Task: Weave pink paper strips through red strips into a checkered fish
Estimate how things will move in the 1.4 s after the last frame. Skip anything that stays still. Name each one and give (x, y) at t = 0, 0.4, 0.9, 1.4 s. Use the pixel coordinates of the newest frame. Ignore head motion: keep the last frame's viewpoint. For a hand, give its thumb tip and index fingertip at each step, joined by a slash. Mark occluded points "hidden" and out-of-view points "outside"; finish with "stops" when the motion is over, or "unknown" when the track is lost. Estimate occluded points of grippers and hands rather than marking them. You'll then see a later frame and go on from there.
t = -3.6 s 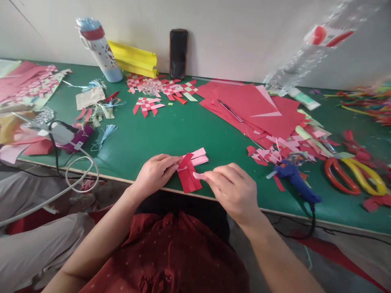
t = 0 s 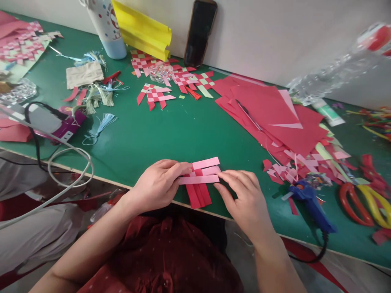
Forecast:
left hand: (180, 178)/(194, 170) (186, 178)/(193, 169) (188, 182)/(194, 174) (187, 182)/(194, 179)
right hand: (218, 184)/(216, 174) (212, 180)/(211, 172) (219, 172)/(213, 168) (225, 178)/(220, 173)

